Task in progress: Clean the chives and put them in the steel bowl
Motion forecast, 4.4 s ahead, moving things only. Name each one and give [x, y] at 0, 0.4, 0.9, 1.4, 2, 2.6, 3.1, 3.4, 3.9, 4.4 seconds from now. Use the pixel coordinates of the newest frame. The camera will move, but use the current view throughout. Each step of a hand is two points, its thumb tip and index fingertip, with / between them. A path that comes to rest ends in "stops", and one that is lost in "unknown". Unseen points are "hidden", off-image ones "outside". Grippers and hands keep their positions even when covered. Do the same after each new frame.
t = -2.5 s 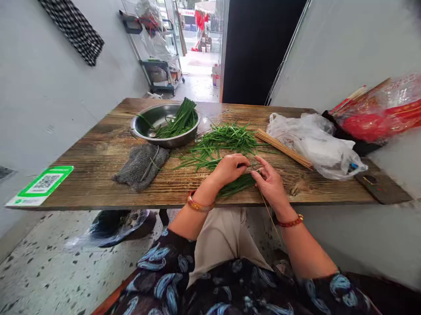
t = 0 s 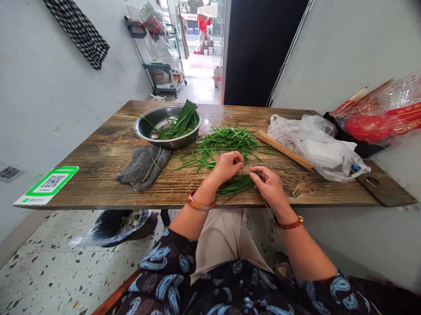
left hand: [241, 164]/[243, 164] [242, 166]/[245, 166] [242, 166]/[245, 166] [243, 167]/[245, 167] [243, 167]/[245, 167] [244, 166]/[246, 168] [249, 174]/[252, 176] [235, 156]/[238, 157] [235, 165]/[236, 166] [241, 161]/[242, 162]
right hand: [250, 174]/[249, 171] [251, 174]/[249, 168] [251, 174]/[249, 168] [251, 174]/[249, 168] [251, 174]/[249, 168] [251, 174]/[249, 169] [252, 173]/[255, 161] [252, 173]/[251, 169] stops

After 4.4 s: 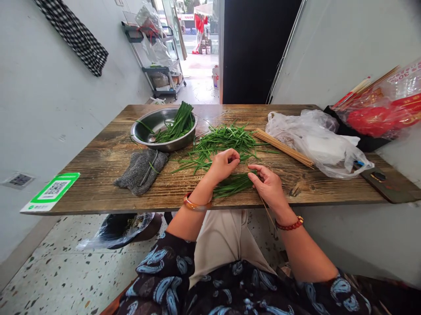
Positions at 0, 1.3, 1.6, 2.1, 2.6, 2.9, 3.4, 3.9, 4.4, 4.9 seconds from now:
left hand: [238, 161]/[239, 162] [229, 155]/[231, 149] [230, 158]/[233, 156] [232, 154]/[235, 156] [238, 171]/[239, 168] [236, 165]/[238, 169] [238, 162]/[241, 162] [241, 163]/[242, 165] stops
right hand: [249, 174]/[247, 167] [249, 174]/[248, 166] [249, 174]/[248, 166] [254, 171]/[254, 163] [248, 177]/[246, 173] [249, 176]/[246, 172] [250, 174]/[249, 170] [252, 174]/[254, 159] stops

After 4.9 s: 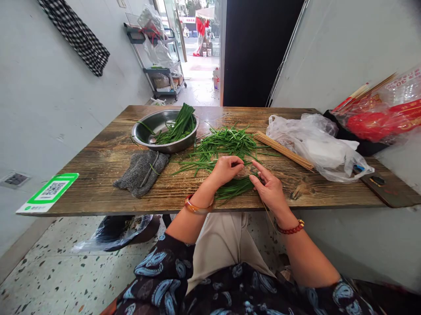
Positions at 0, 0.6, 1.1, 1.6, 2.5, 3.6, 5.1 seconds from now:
left hand: [243, 166]/[244, 169] [242, 165]/[243, 170] [243, 166]/[244, 170] [243, 166]/[246, 169] [244, 169]/[247, 169] [232, 165]/[235, 165] [235, 161]/[236, 155]
right hand: [251, 177]/[252, 162] [252, 176]/[255, 161] [251, 176]/[254, 161] [252, 176]/[254, 161] [251, 176]/[254, 161] [252, 176]/[250, 170] [251, 177]/[251, 171]

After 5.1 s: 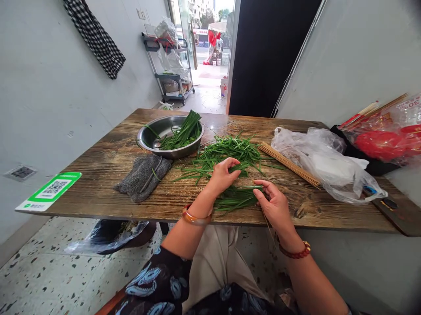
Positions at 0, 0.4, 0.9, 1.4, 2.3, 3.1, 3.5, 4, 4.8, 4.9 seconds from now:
left hand: [238, 171]/[240, 166] [238, 169]/[239, 166] [237, 168]/[241, 165] [236, 169]/[239, 170] [245, 178]/[249, 176] [244, 178]/[248, 175] [244, 173]/[246, 173] [243, 172]/[245, 171] [238, 166]/[238, 163] [235, 163]/[235, 160]
right hand: [254, 190]/[254, 183] [254, 191]/[254, 183] [254, 191]/[254, 183] [255, 191]/[254, 183] [256, 190]/[257, 174] [255, 190]/[254, 179] [255, 190]/[253, 180] [255, 191]/[251, 181] stops

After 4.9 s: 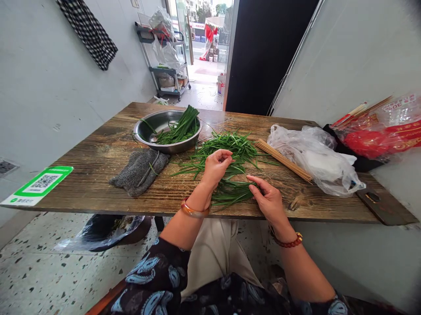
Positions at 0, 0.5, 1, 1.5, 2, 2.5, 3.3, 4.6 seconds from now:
left hand: [233, 159]/[233, 156] [240, 168]/[246, 168] [243, 175]/[247, 174] [242, 172]/[244, 171] [241, 171]/[242, 171] [242, 173]/[243, 173] [241, 170]/[242, 169] [237, 165]/[239, 167]
right hand: [251, 186]/[247, 177] [250, 187]/[246, 178] [252, 185]/[249, 176] [253, 185]/[253, 172] [252, 185]/[252, 172] [252, 186]/[248, 175] [253, 182]/[251, 176] [245, 162]/[244, 163]

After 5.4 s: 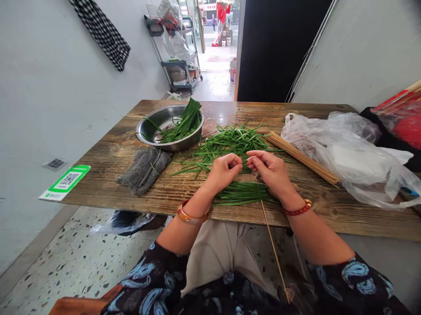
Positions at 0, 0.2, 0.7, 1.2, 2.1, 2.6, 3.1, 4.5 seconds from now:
left hand: [241, 166]/[241, 167] [242, 167]/[242, 168] [243, 163]/[244, 163] [234, 160]/[235, 163] [234, 159]/[235, 163] [237, 162]/[239, 166] [240, 166]/[242, 170] [241, 165]/[244, 167]
right hand: [252, 159]/[246, 155] [248, 162]/[245, 161] [250, 159]/[249, 164] [248, 167]/[247, 170] [248, 165]/[247, 166] [250, 163]/[246, 164] stops

